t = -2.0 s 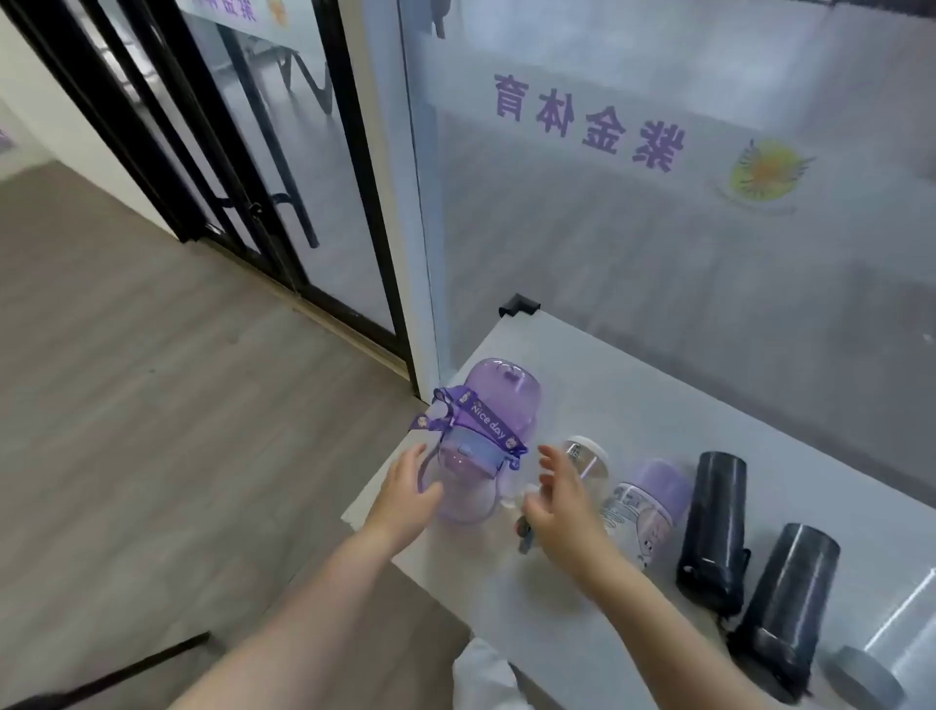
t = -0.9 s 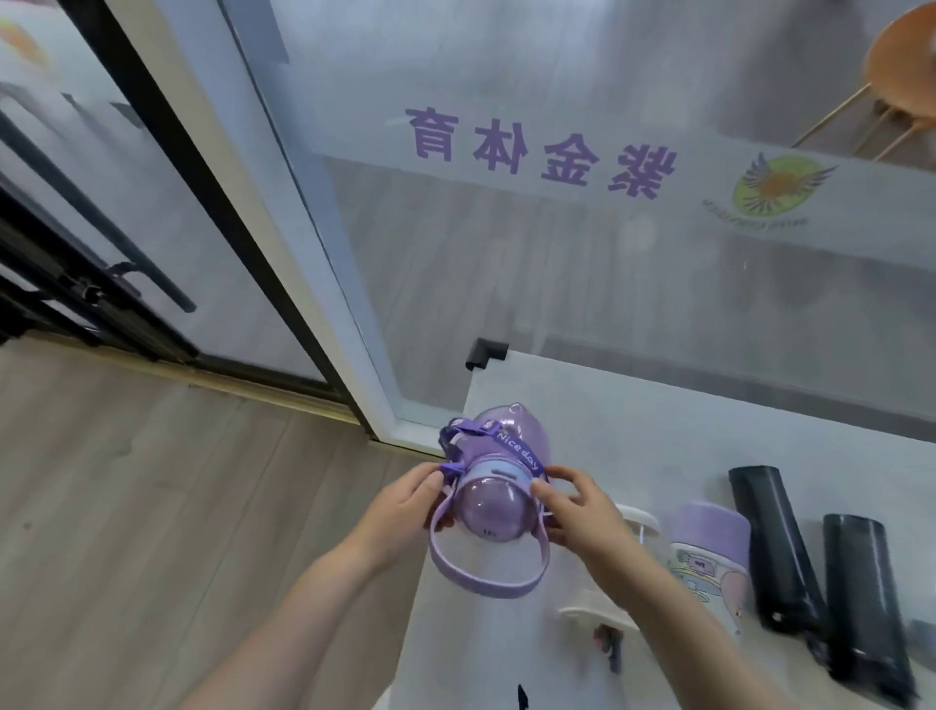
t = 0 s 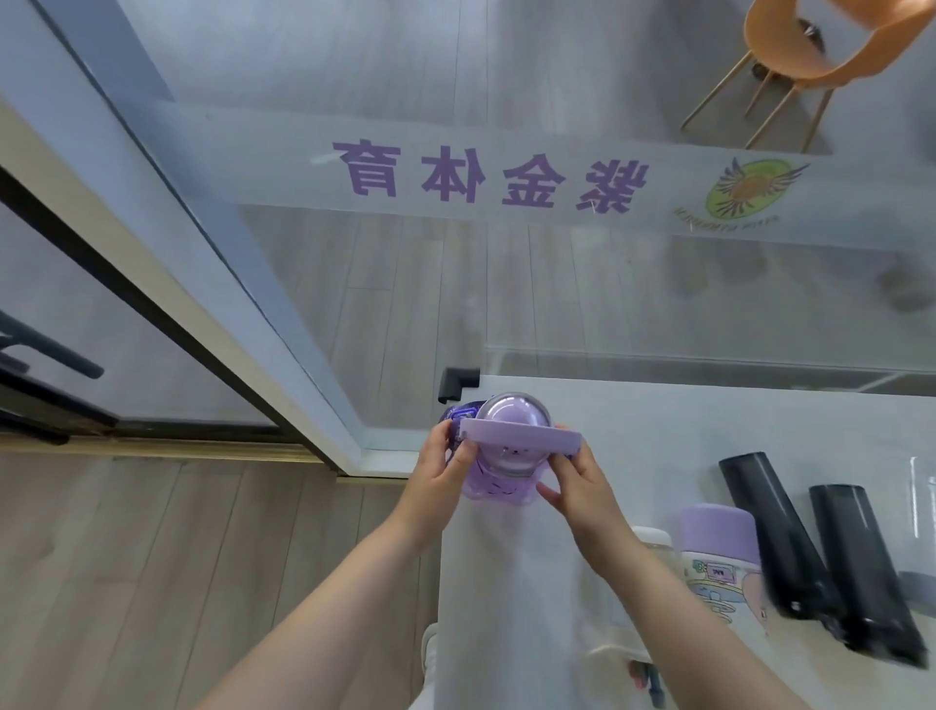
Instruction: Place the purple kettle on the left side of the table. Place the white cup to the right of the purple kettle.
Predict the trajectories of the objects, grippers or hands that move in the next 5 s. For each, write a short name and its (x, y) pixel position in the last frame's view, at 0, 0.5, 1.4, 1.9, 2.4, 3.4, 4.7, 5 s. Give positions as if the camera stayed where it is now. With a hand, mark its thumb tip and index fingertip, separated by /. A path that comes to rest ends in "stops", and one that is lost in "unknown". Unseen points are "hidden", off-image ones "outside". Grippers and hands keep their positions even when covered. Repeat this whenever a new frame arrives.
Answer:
purple kettle with strap: (507, 447) (502, 393) stops
white cup with straw: (629, 622) (629, 622) (629, 622) (629, 622) (657, 607) (664, 609) (600, 394) (603, 393)
left hand: (479, 437)/(481, 418) (476, 369)/(471, 372) (473, 443)/(450, 416) (608, 604)/(585, 564) (670, 647)/(619, 591) (637, 607)/(653, 595) (557, 643)/(510, 541) (556, 644)/(510, 541)
right hand: (550, 441)/(540, 425) (549, 385)/(533, 377) (597, 464)/(603, 430) (690, 636)/(682, 574) (685, 668)/(671, 592) (669, 670)/(686, 560) (605, 417)/(618, 353) (606, 416)/(620, 349)

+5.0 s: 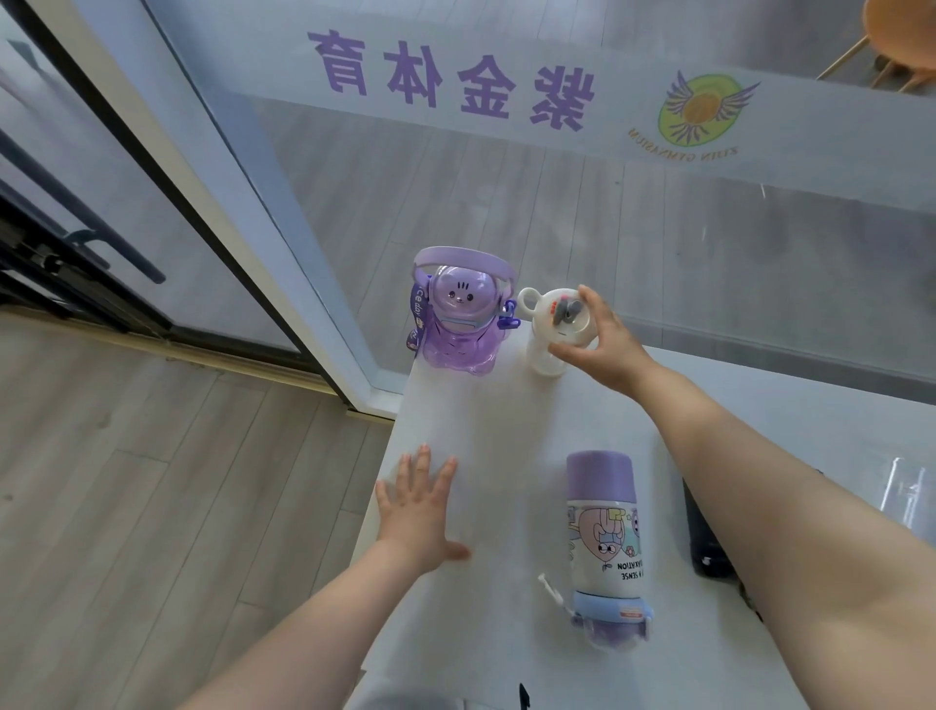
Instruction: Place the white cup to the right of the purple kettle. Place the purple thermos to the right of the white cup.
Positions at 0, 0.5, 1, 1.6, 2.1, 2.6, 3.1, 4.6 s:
purple cartoon thermos: (605, 547) (605, 547) (605, 547) (628, 568) (642, 561) (663, 529) (650, 514) (642, 338)
left hand: (468, 547)/(448, 452) (469, 547)/(448, 455) (529, 587)/(533, 533) (608, 634)/(592, 552) (623, 504)/(600, 533) (625, 487)/(636, 491) (516, 525)/(493, 455) (500, 560)/(474, 460)
right hand: (551, 346)/(582, 288) (609, 454)/(634, 399) (611, 591)/(641, 543) (630, 602)/(647, 561) (664, 562)/(655, 585) (679, 552)/(704, 488) (630, 540)/(675, 463) (627, 321)/(695, 292)

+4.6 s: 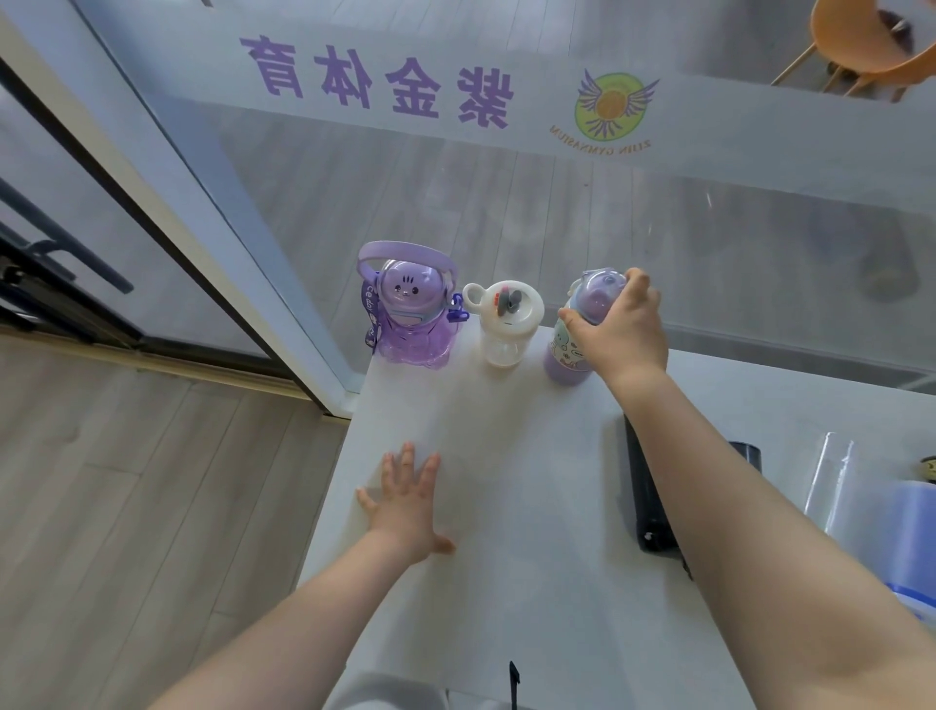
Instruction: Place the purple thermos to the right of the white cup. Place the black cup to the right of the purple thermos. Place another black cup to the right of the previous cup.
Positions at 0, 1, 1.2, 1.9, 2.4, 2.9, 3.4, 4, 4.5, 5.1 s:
dark translucent cup with black lid: (646, 495) (672, 484) (667, 487) (621, 541) (624, 515) (649, 501) (690, 410) (681, 336) stops
dark translucent cup with black lid: (744, 460) (744, 460) (744, 460) (744, 460) (744, 460) (744, 460) (744, 460) (744, 460) (744, 460) (778, 544)
left hand: (455, 545)/(430, 451) (460, 540)/(447, 482) (483, 558)/(476, 504) (618, 583)/(616, 516) (623, 519)/(610, 498) (618, 493)/(637, 481) (588, 495)/(574, 450) (587, 534)/(566, 453) (589, 528)/(569, 452) (638, 571)/(628, 512)
right hand: (564, 309)/(627, 279) (643, 534)/(695, 495) (638, 534)/(688, 496) (653, 533)/(639, 534) (608, 569)/(653, 506) (622, 518)/(691, 486) (679, 424)/(733, 389) (683, 343)/(723, 310) (726, 404)/(758, 353) (787, 579)/(721, 516)

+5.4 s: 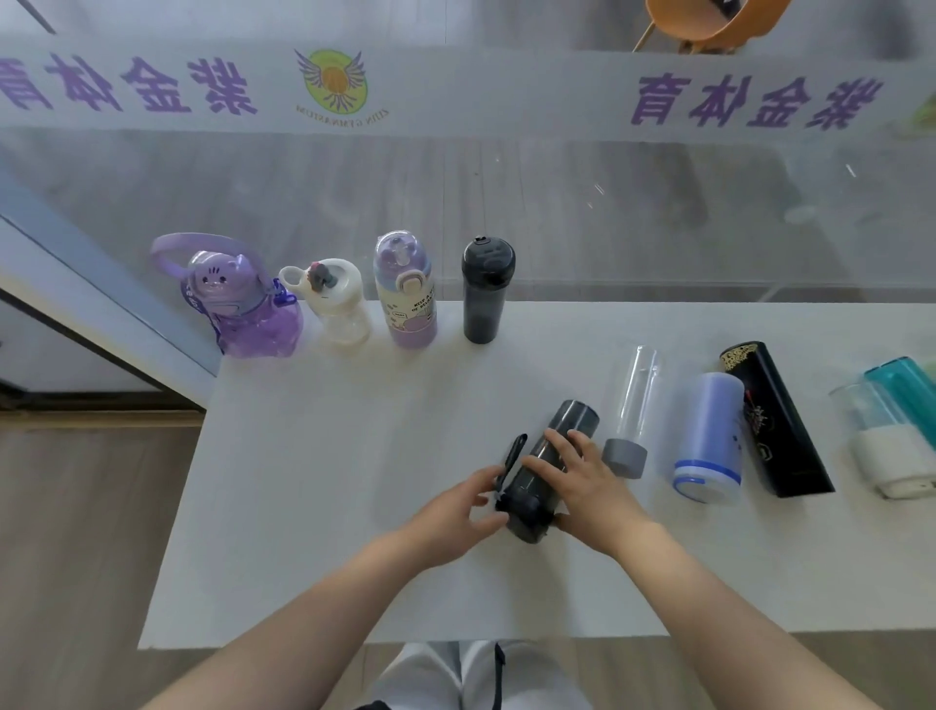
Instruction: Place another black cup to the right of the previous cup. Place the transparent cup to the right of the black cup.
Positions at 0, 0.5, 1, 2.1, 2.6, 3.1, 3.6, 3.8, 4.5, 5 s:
dark translucent cup with black lid: (546, 470) (539, 472) (600, 418) (565, 291) (556, 280) stops
transparent cup with gray lid: (633, 411) (633, 411) (633, 411) (633, 411) (633, 411) (633, 411) (651, 421) (646, 417) (658, 383) (625, 304)
left hand: (505, 515)/(505, 467) (522, 466)/(516, 452) (578, 407)/(566, 389) (536, 505)/(485, 428) stops
right hand: (543, 514)/(526, 452) (537, 508)/(554, 434) (578, 450)/(590, 402) (557, 309)/(566, 284) (543, 295)/(556, 271) (640, 373)/(606, 342) (681, 428)/(626, 401) (675, 427)/(625, 401) (634, 407)/(649, 367) (610, 329)/(627, 305)

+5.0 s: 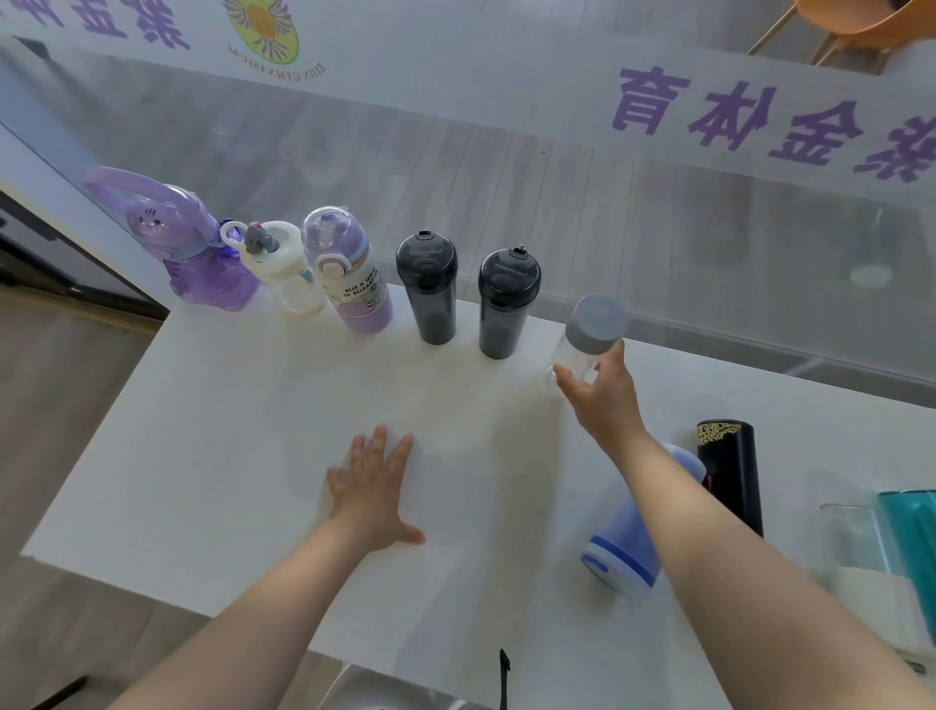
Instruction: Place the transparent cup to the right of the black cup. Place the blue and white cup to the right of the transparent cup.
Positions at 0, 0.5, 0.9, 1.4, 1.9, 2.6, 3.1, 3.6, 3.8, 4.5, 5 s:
transparent cup with gray lid: (584, 343) (578, 316) stops
blue and white cup: (638, 527) (638, 527) (638, 527) (638, 527) (650, 533) (683, 528) (690, 504) (668, 388) (662, 359) (653, 332) (650, 337)
left hand: (424, 534)/(402, 433) (423, 535)/(402, 433) (424, 534)/(401, 434) (416, 522)/(409, 465) (504, 581)/(499, 497) (550, 606)/(521, 494) (551, 570)/(521, 466) (546, 557)/(514, 456) stops
right hand: (558, 367)/(590, 343) (554, 343)/(589, 315) (558, 378)/(609, 342) (647, 560)/(628, 504) (684, 635)/(642, 551) (666, 564)/(695, 498) (661, 537)/(702, 486) (641, 416)/(680, 379) (639, 385)/(674, 349) (637, 358)/(670, 323) (705, 459)/(728, 402)

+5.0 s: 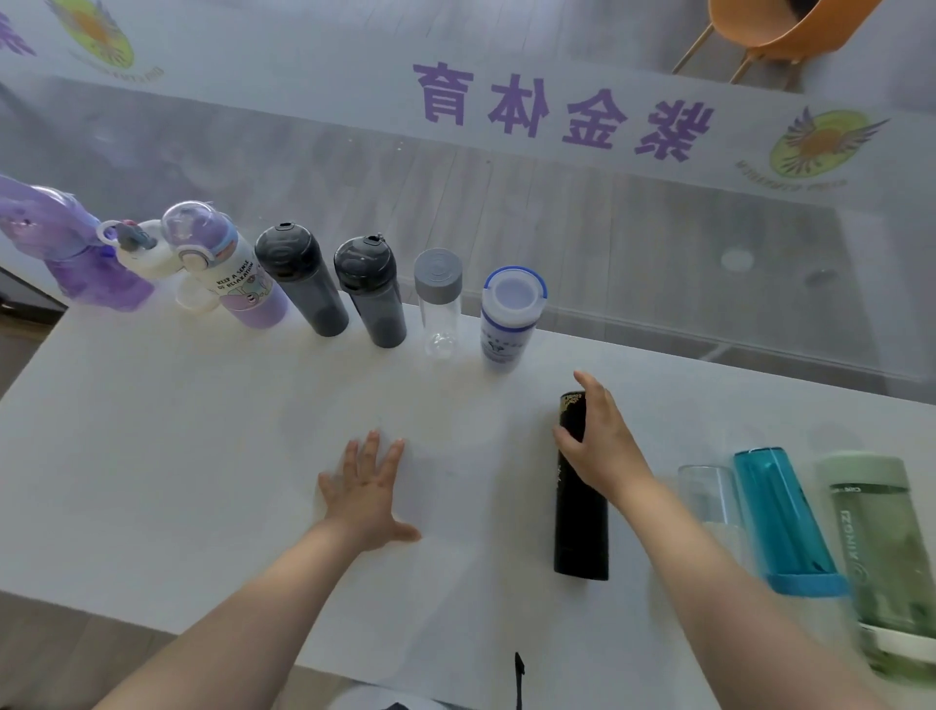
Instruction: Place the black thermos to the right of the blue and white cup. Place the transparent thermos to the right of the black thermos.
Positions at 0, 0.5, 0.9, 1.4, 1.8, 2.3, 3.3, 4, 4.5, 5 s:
black thermos with gold pattern: (581, 487) (578, 481) (582, 486) (600, 528) (613, 494) (603, 490) (604, 338) (602, 322) stops
transparent thermos with white lid: (712, 512) (712, 512) (712, 512) (712, 512) (712, 512) (712, 512) (712, 512) (712, 512) (712, 512) (724, 547)
left hand: (419, 530)/(396, 437) (446, 516)/(441, 451) (535, 553)/(563, 482) (591, 547)/(618, 488) (606, 531)/(611, 477) (586, 536)/(591, 474) (473, 527)/(475, 451) (477, 517)/(474, 450) (636, 588)/(628, 528) (743, 624)/(704, 544)
right hand: (557, 427)/(579, 373) (563, 549)/(608, 496) (572, 553)/(606, 513) (633, 555)/(639, 533) (639, 533)/(664, 479) (576, 527)/(642, 469) (590, 348)/(638, 298) (594, 351)/(644, 304) (752, 539)/(766, 498) (759, 607)/(762, 566)

